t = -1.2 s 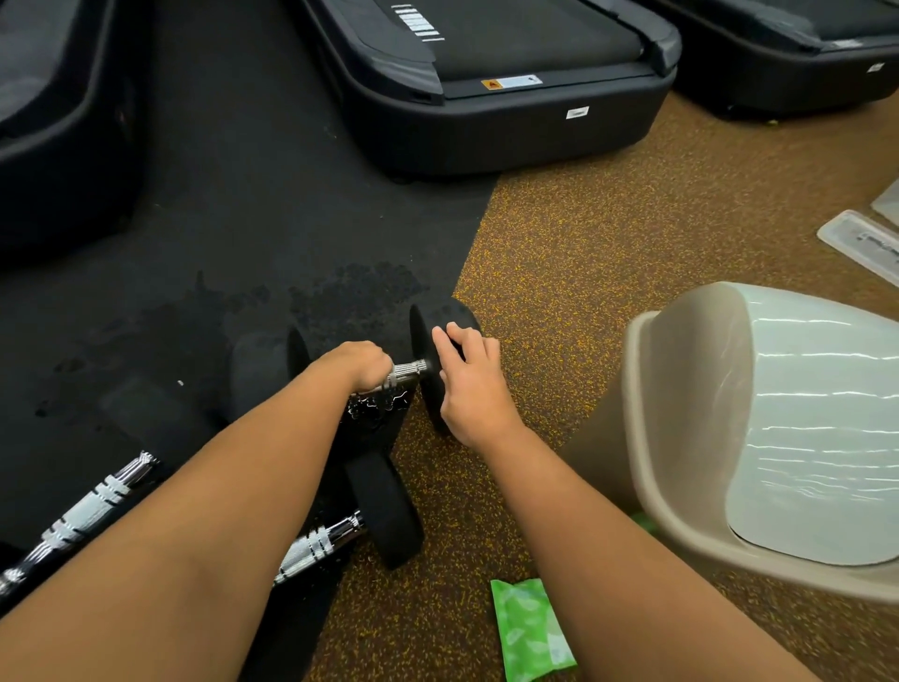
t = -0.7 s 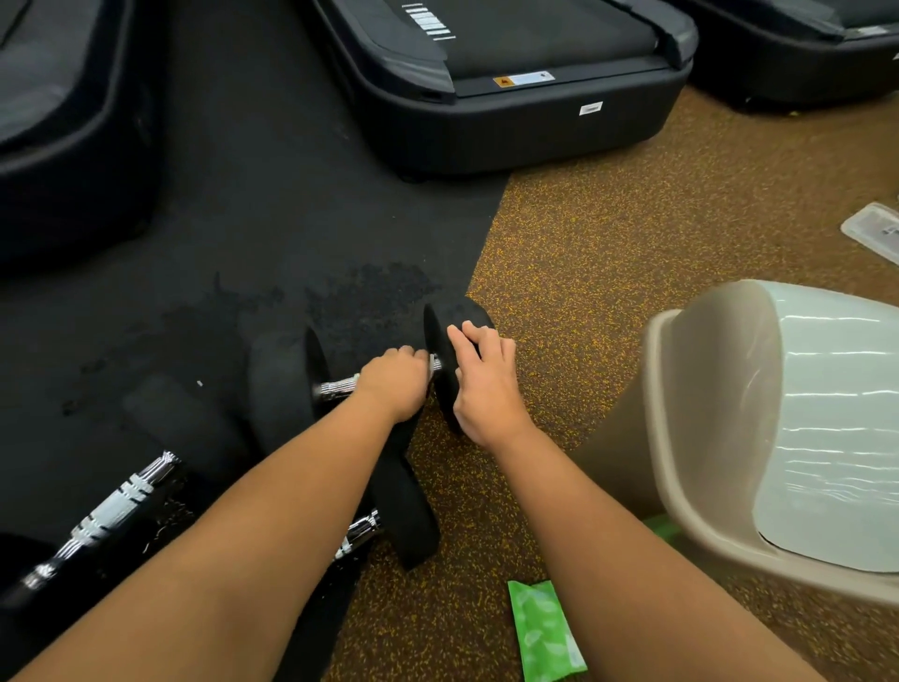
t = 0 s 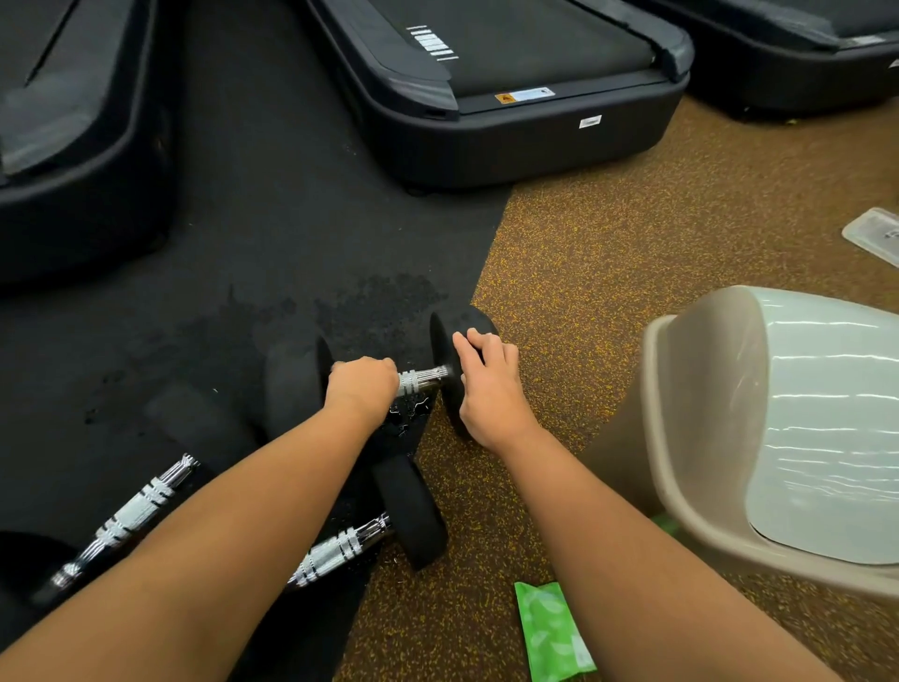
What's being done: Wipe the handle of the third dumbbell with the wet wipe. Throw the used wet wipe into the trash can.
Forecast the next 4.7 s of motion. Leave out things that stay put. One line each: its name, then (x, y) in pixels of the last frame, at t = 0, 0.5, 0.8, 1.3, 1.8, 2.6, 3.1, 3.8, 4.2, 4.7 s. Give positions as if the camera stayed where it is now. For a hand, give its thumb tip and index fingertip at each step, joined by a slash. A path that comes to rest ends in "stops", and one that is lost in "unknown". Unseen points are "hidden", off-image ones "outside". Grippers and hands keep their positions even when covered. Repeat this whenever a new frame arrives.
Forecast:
white wet wipe: hidden hidden hidden hidden (404, 384) (495, 370) (757, 398) outside (874, 496) hidden
pale gray-green trash can swing lid: (837, 422) (837, 422) (837, 422) (837, 422) (837, 422) (837, 422) (837, 422) (837, 422) (837, 422) (843, 385)
left hand: (361, 391)/(375, 370) (396, 394)/(414, 364) (372, 399)/(392, 369) (361, 390)/(374, 387) (371, 382)/(392, 379) (477, 366)/(484, 355) (752, 383)/(803, 361) outside (897, 506)/outside (845, 589)/(866, 560)
right hand: (471, 381)/(462, 328) (470, 384)/(462, 330) (471, 381)/(461, 328) (472, 390)/(462, 325) (468, 392)/(458, 343) (504, 381)/(496, 333) (735, 388)/(759, 363) outside outside (855, 493)/(814, 451)

